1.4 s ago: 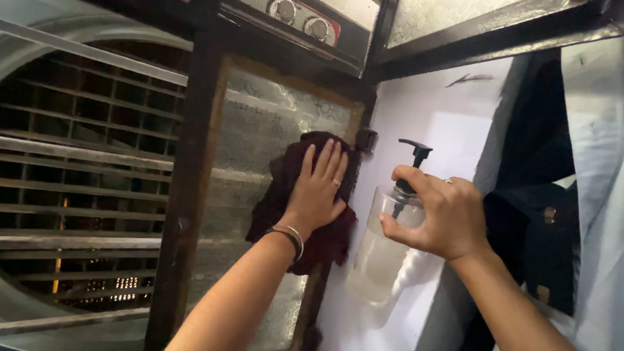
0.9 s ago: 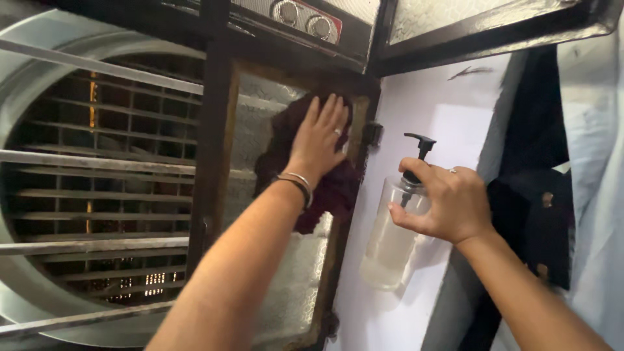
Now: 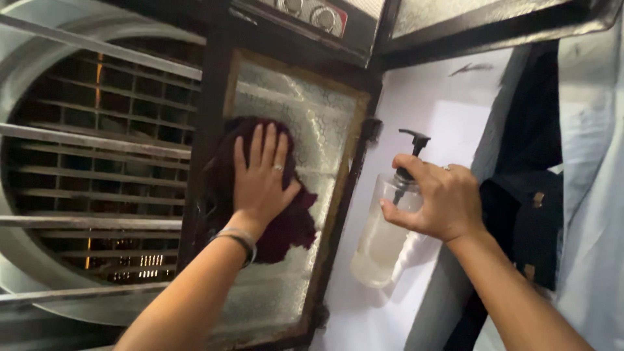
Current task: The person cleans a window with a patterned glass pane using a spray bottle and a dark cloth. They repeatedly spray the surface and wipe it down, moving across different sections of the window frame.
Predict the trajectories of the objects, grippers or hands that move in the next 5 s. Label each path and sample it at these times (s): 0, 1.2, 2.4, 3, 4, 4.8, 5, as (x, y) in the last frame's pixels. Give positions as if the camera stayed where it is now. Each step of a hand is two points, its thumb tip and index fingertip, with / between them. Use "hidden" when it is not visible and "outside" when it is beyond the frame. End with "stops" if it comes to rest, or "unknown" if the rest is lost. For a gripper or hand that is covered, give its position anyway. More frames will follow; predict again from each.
dark maroon cloth: (261, 193) (266, 288) (225, 233) (202, 242) (323, 305) (583, 243) (607, 182)
clear pump bottle: (388, 219) (382, 209) (379, 223) (366, 268) (492, 313) outside outside
dark-framed window shutter with patterned glass: (278, 195) (278, 195) (278, 195) (258, 222) (346, 259) (541, 242) (548, 166)
left hand: (297, 182)/(282, 134) (295, 300)/(320, 250) (225, 198)/(235, 158) (207, 203)/(178, 145) (353, 254)/(341, 172) outside outside/(623, 32)
right hand: (386, 198)/(398, 168) (379, 188)/(392, 158) (376, 206)/(389, 175) (355, 253)/(387, 176) (533, 241)/(551, 144) outside outside

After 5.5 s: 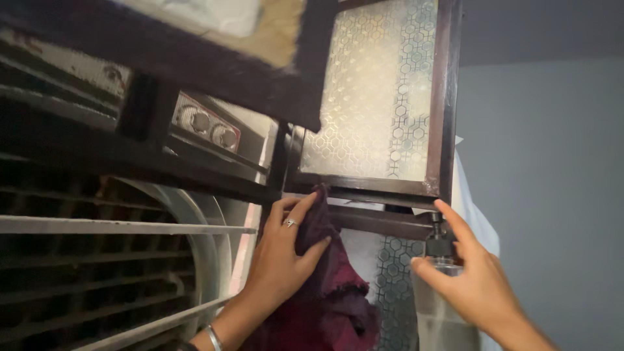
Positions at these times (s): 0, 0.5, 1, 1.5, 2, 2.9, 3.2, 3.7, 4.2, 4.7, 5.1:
dark maroon cloth: (320, 288) (326, 286) (322, 309) (268, 335) (263, 339) (279, 304) (282, 299) (378, 315) (334, 318) (312, 310) (361, 316)
clear pump bottle: (444, 304) (434, 302) (404, 321) (351, 341) (360, 335) (466, 343) (473, 339) (486, 344) (486, 348) (483, 348) (481, 343)
left hand: (327, 241)/(314, 193) (321, 244)/(299, 208) (314, 258)/(288, 221) (280, 277)/(266, 233) (283, 282)/(272, 235) (275, 254)/(252, 219) (304, 237)/(279, 209) (442, 284)/(448, 241) (372, 279)/(376, 233) (342, 253)/(322, 219) (415, 274)/(401, 231)
right hand: (412, 260)/(441, 199) (398, 253)/(417, 207) (363, 268)/(379, 210) (309, 291)/(324, 232) (318, 280)/(341, 226) (427, 280)/(453, 228) (432, 278)/(458, 225) (448, 282)/(471, 222) (450, 283)/(472, 228) stops

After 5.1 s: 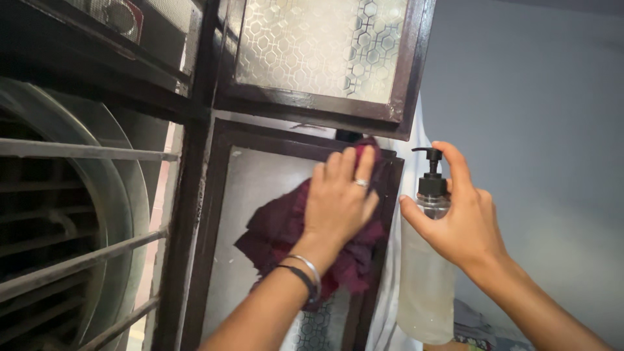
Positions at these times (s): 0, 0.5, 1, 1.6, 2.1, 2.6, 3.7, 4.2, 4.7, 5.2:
dark maroon cloth: (317, 229) (311, 234) (228, 245) (284, 233) (309, 247) (294, 286) (228, 266) (152, 342) outside (151, 335)
clear pump bottle: (428, 252) (415, 260) (379, 273) (402, 281) (402, 284) (409, 296) (362, 300) (288, 339) outside (310, 330)
left hand: (374, 191)/(367, 146) (363, 204)/(365, 154) (247, 194)/(219, 151) (290, 165)/(258, 137) (348, 206)/(341, 163) (351, 292)/(359, 240) (259, 205)/(258, 170) (184, 269)/(159, 233) (175, 337)/(161, 299) (152, 252)/(120, 223)
right hand: (408, 200)/(438, 144) (393, 207)/(423, 148) (356, 222)/(380, 165) (373, 227)/(397, 166) (374, 232)/(400, 170) (379, 242)/(404, 181) (333, 241)/(358, 172) (261, 281)/(289, 208) (261, 304)/(286, 226) (281, 276)/(308, 203)

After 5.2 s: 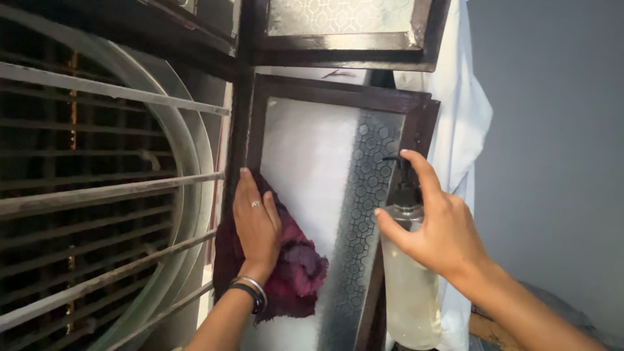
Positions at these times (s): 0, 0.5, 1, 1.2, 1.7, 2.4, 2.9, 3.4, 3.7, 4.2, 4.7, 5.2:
dark maroon cloth: (273, 255) (339, 200) (342, 216) (333, 237) (331, 249) (372, 203) (361, 243) (344, 302) (340, 305) (320, 225) (306, 220) (257, 290)
clear pump bottle: (409, 261) (436, 247) (468, 255) (465, 256) (467, 263) (459, 277) (441, 308) (441, 329) (442, 315) (418, 277) (395, 289) (361, 303)
left hand: (269, 194)/(246, 170) (379, 149)/(370, 117) (397, 205)/(386, 161) (381, 243)/(379, 187) (377, 235)/(378, 193) (426, 173)/(388, 126) (412, 230)/(387, 178) (393, 303)/(383, 251) (390, 297)/(377, 243) (362, 201)/(340, 150) (324, 175)/(284, 141) (262, 237)/(224, 213)
right hand: (382, 215)/(408, 153) (412, 198)/(445, 136) (446, 206)/(478, 147) (441, 209)/(473, 149) (443, 215)/(474, 156) (436, 230)/(467, 175) (416, 261)/(439, 206) (414, 282)/(434, 223) (411, 265)/(434, 203) (389, 229)/(415, 164) (370, 241)/(395, 177) (334, 254)/(355, 192)

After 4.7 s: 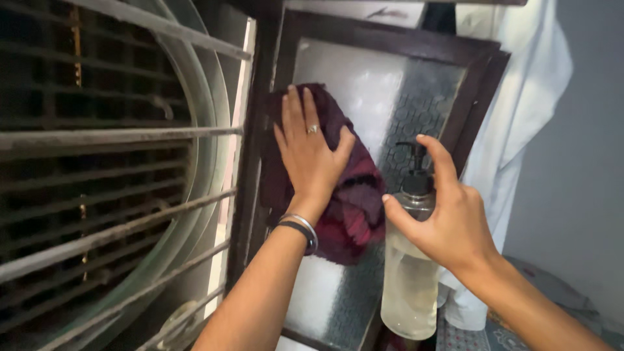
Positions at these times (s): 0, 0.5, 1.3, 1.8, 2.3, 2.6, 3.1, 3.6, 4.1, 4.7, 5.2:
dark maroon cloth: (322, 175) (270, 240) (284, 208) (343, 209) (337, 152) (340, 165) (366, 200) (356, 258) (326, 244) (372, 218) (362, 266)
clear pump bottle: (411, 249) (375, 259) (392, 247) (415, 233) (435, 212) (436, 213) (452, 244) (458, 278) (465, 285) (468, 294) (450, 300)
left hand: (344, 131)/(304, 91) (276, 190)/(239, 164) (297, 160)/(262, 131) (393, 187)/(390, 145) (377, 105)/(350, 53) (370, 118)/(335, 75) (421, 181)/(402, 126) (405, 257)/(405, 207) (366, 234)/(357, 184) (419, 198)/(392, 146) (411, 264)/(405, 211)
right hand: (390, 200)/(425, 136) (351, 211)/(379, 150) (371, 199)/(406, 137) (402, 181)/(444, 119) (418, 159)/(465, 92) (421, 160)/(467, 94) (435, 193)/(480, 133) (435, 227)/(472, 170) (439, 233)/(476, 174) (446, 242)/(485, 187) (425, 251)/(460, 194)

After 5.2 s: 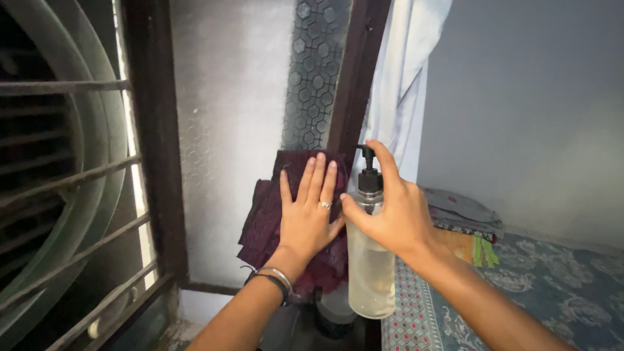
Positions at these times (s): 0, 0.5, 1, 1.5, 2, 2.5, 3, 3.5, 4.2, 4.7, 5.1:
dark maroon cloth: (297, 224) (285, 247) (223, 220) (200, 296) (213, 307) (240, 301) (272, 276) (297, 179) (356, 21) outside outside
clear pump bottle: (371, 239) (364, 252) (300, 261) (270, 301) (273, 315) (296, 311) (353, 297) (405, 236) (520, 31) outside (417, 20)
left hand: (344, 214)/(331, 164) (325, 236)/(316, 187) (248, 185)/(204, 145) (197, 259)/(146, 240) (186, 274)/(142, 288) (221, 269)/(184, 292) (293, 241)/(251, 236) (357, 155)/(337, 110) outside outside outside
right hand: (346, 199)/(372, 138) (338, 210)/(361, 150) (271, 220)/(295, 154) (243, 259)/(262, 197) (249, 273)/(269, 212) (276, 268)/(299, 209) (332, 253)/(358, 195) (378, 184)/(420, 104) outside outside outside

